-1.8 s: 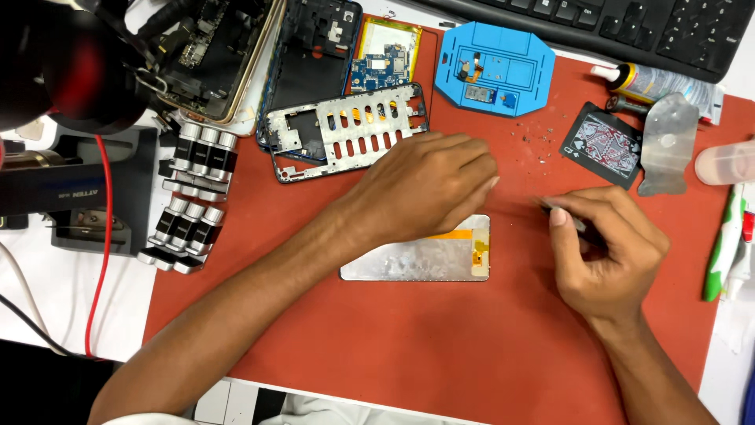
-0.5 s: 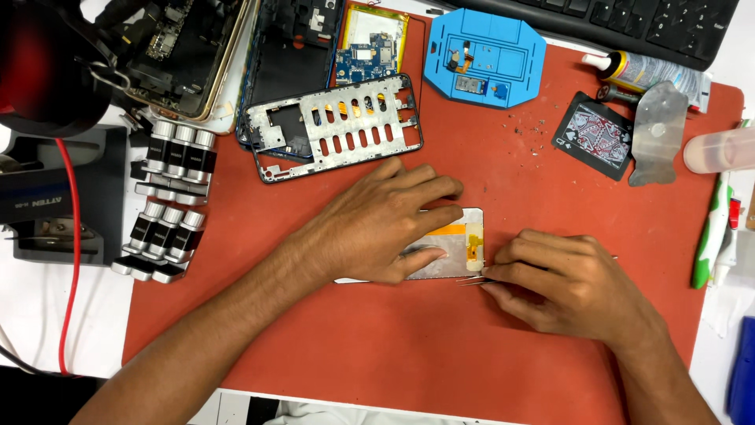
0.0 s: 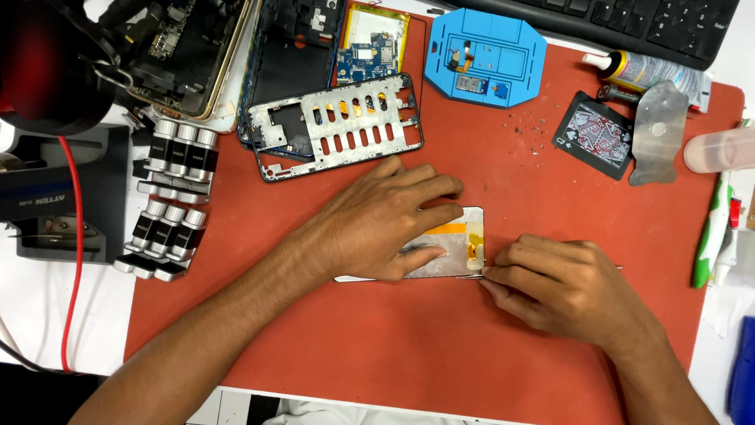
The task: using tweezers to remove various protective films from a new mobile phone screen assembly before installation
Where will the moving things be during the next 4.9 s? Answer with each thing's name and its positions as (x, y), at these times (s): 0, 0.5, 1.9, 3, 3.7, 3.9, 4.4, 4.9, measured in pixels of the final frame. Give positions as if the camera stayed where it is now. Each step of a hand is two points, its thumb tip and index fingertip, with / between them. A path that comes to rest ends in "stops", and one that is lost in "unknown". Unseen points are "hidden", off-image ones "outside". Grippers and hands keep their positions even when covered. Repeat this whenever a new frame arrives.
phone screen assembly with orange flex cable: (409, 244) (411, 244) (418, 242) (414, 241) (420, 233) stops
metal tweezers: (540, 273) (589, 215) (556, 272) (552, 263) (560, 271) (569, 267) stops
left hand: (440, 255)/(451, 220) (440, 261)/(457, 213) (444, 279)/(429, 242) (448, 286)/(447, 251) (454, 267)/(438, 241) stops
right hand: (485, 278)/(493, 273) (556, 193)/(561, 194) (490, 269)/(482, 258) (483, 273)/(488, 256) (500, 270)/(508, 265) (510, 270)/(521, 268) stops

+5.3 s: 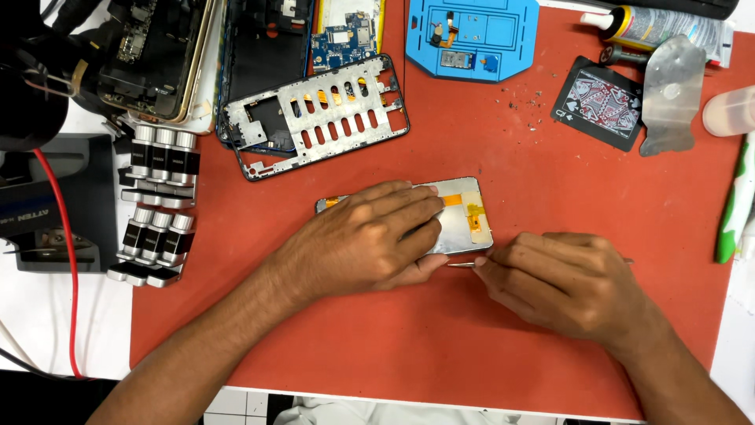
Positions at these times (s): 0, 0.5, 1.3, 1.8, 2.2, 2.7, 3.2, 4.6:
metal tweezers: (540, 263) (561, 253) (562, 254) (561, 254) (557, 254) (560, 252) (559, 255) (618, 192)
left hand: (447, 253)/(427, 228) (449, 253)/(427, 229) (449, 253)/(425, 231) (450, 252)/(423, 231) (450, 252)/(424, 231) (449, 251)/(425, 230) (449, 251)/(424, 230) (432, 260)/(432, 227)
right hand: (481, 263)/(507, 275) (498, 254)/(512, 258) (496, 254)/(513, 261) (496, 254)/(512, 258) (496, 253)/(511, 259) (497, 247)/(513, 259) (495, 255)/(509, 267) (575, 156)/(559, 129)

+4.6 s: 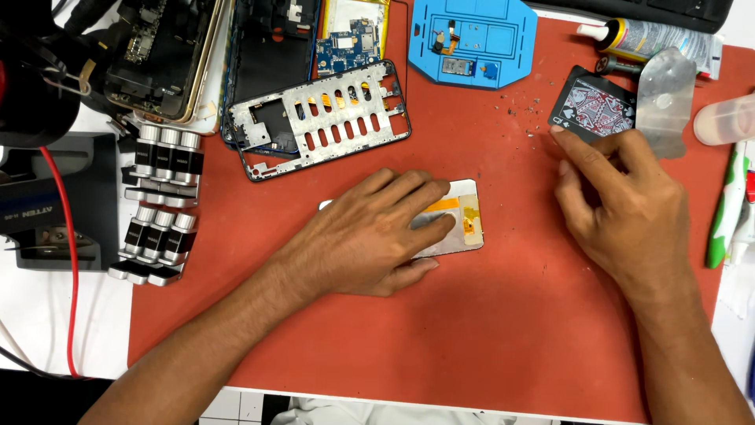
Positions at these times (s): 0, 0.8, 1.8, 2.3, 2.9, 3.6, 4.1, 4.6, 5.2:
phone screen assembly with orange flex cable: (403, 223) (400, 222) (421, 225) (435, 221) (434, 223) (435, 223) stops
metal tweezers: (616, 195) (624, 220) (584, 259) (605, 255) (598, 256) (571, 255) (567, 253) (582, 252) (582, 260)
left hand: (435, 260)/(435, 228) (433, 253)/(428, 210) (399, 252)/(431, 228) (419, 240)/(442, 224) (402, 238)/(435, 227) (415, 251)/(452, 243) (425, 250)/(461, 246) stops
right hand: (574, 160)/(559, 133) (550, 180)/(557, 178) (511, 253)/(512, 234) (530, 246)/(536, 233) (525, 248)/(537, 237) (493, 299)/(501, 240) (499, 249)/(496, 254) (529, 247)/(495, 243) (517, 249)/(490, 251)

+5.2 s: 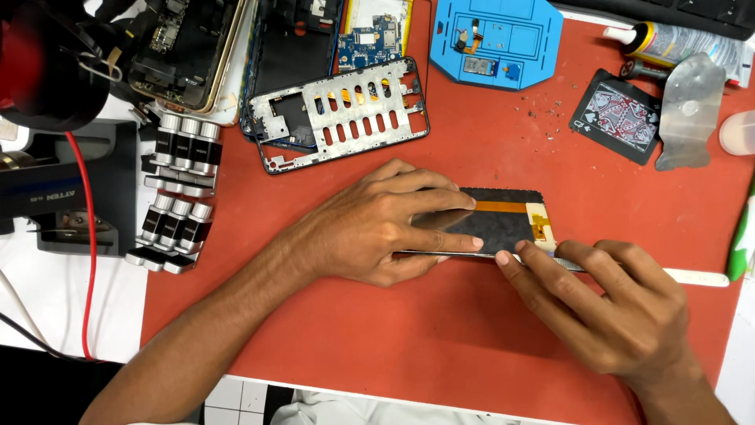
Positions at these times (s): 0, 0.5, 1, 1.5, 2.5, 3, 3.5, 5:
phone screen assembly with orange flex cable: (458, 222) (458, 223) (459, 225) (462, 227) (463, 226) (465, 224) (472, 223) (476, 242)
metal tweezers: (604, 268) (596, 271) (547, 276) (536, 278) (544, 263) (605, 216) (607, 229) (605, 252)
left hand: (442, 247)/(479, 249) (444, 246)/(479, 247) (451, 253)/(475, 242) (455, 254)/(473, 244) (448, 252)/(470, 232) (446, 262)/(476, 215) (461, 259)/(490, 203) (451, 241)/(461, 218)
right hand: (536, 254)/(509, 255) (529, 262)/(512, 261) (495, 268)/(477, 260) (489, 273)/(463, 259) (492, 256)/(485, 251) (544, 203)/(556, 175) (518, 257)/(542, 195) (550, 250)/(565, 240)

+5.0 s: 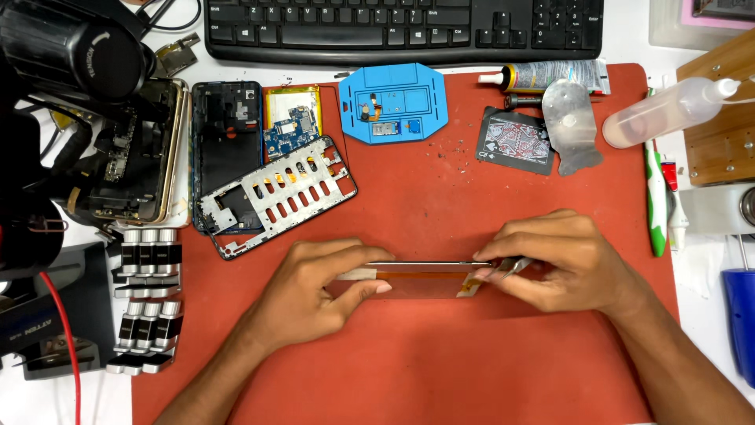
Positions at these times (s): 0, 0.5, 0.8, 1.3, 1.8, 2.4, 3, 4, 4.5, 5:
phone screen assembly with orange flex cable: (410, 280) (396, 309) (402, 292) (405, 287) (414, 235) (395, 235) (420, 259) (411, 262) stops
metal tweezers: (519, 263) (500, 287) (508, 239) (502, 242) (533, 269) (498, 274) (461, 286) (456, 290) (452, 294) (442, 301)
left hand: (388, 284)/(392, 261) (403, 316)/(364, 290) (409, 295)/(369, 278) (421, 288)/(387, 252) (381, 249)/(305, 204) (358, 237)/(357, 192) (393, 274)/(421, 252) (389, 296)/(406, 264) stops
right hand: (475, 271)/(485, 259) (472, 281)/(453, 276) (467, 258)/(455, 239) (468, 250)/(463, 235) (477, 269)/(480, 264) (453, 290)/(444, 243) (429, 300)/(430, 303) (424, 307)/(416, 303) (422, 311)/(407, 301) (413, 316)/(405, 312)

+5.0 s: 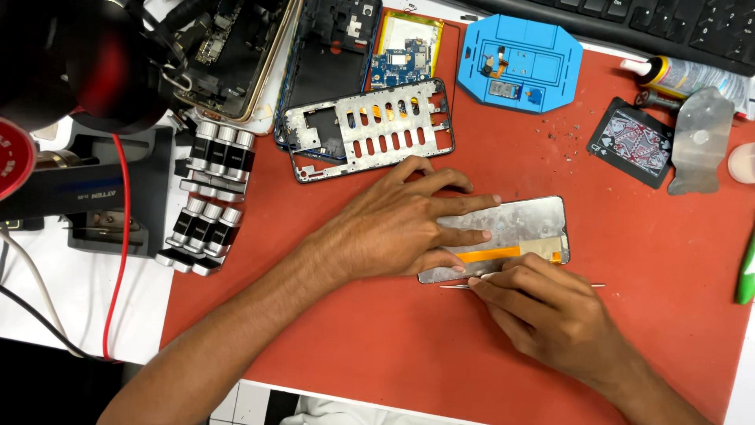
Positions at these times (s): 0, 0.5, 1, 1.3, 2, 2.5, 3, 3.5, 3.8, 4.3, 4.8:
metal tweezers: (523, 286) (530, 288) (513, 289) (522, 288) (512, 294) (521, 292) (507, 294) (513, 294) (499, 296) (513, 295) (514, 300)
left hand: (463, 266)/(486, 239) (441, 265)/(488, 241) (443, 266)/(486, 241) (444, 267)/(486, 240) (448, 268)/(484, 242) stops
right hand: (484, 293)/(478, 286) (483, 290)/(480, 283) (471, 295)/(466, 285) (477, 291)/(476, 285) (471, 295)/(465, 289) (474, 291)/(475, 288) (462, 291)/(462, 291) (468, 292)/(464, 289) (459, 290)/(453, 288) (463, 290)/(464, 292) (472, 299)/(459, 293)

